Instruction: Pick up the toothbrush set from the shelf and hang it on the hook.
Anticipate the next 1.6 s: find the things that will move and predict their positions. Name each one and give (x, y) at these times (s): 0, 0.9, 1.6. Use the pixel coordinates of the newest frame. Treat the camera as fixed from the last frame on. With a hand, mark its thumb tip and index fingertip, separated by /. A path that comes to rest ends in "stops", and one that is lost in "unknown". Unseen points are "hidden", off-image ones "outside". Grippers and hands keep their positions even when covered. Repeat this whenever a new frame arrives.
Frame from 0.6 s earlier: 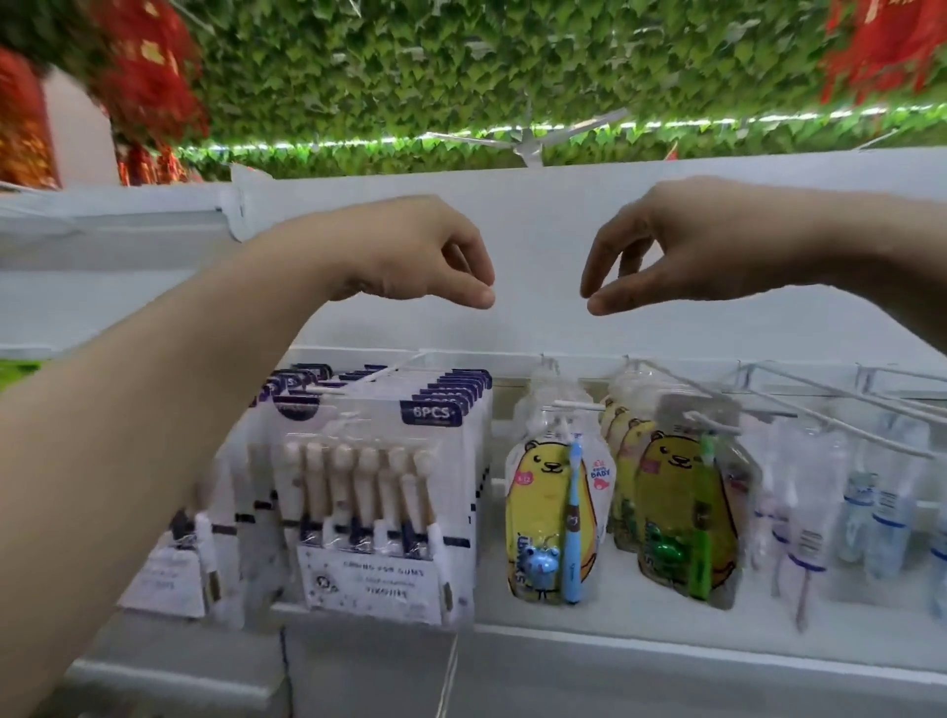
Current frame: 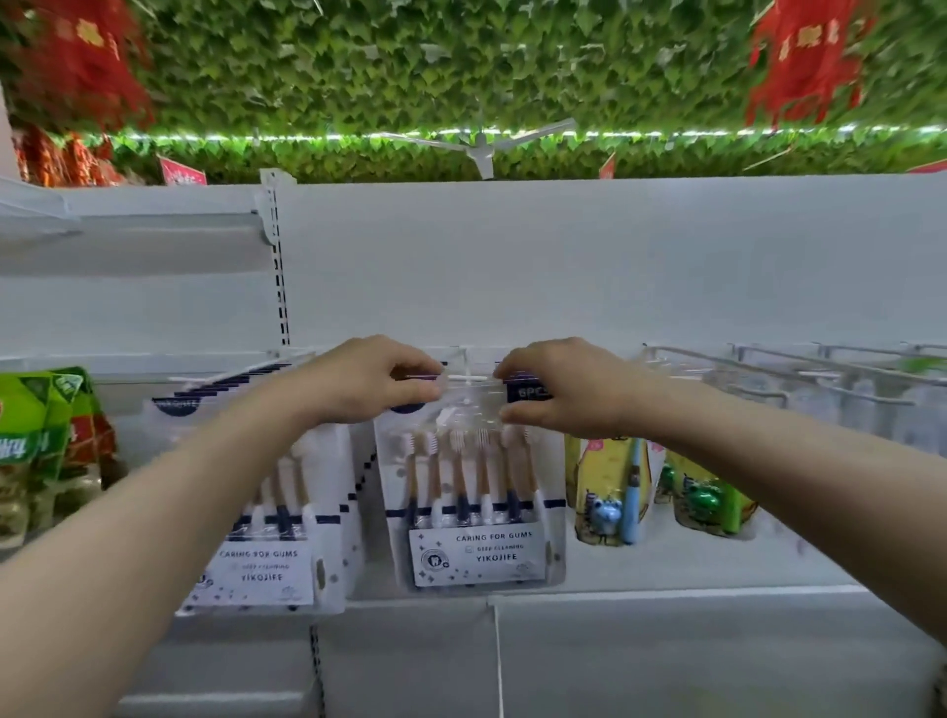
left hand: (443, 389)/(449, 369) (443, 418)/(454, 374) (448, 371)/(447, 327)
right hand: (497, 410)/(492, 372) (489, 425)/(490, 394) (533, 367)/(523, 313)

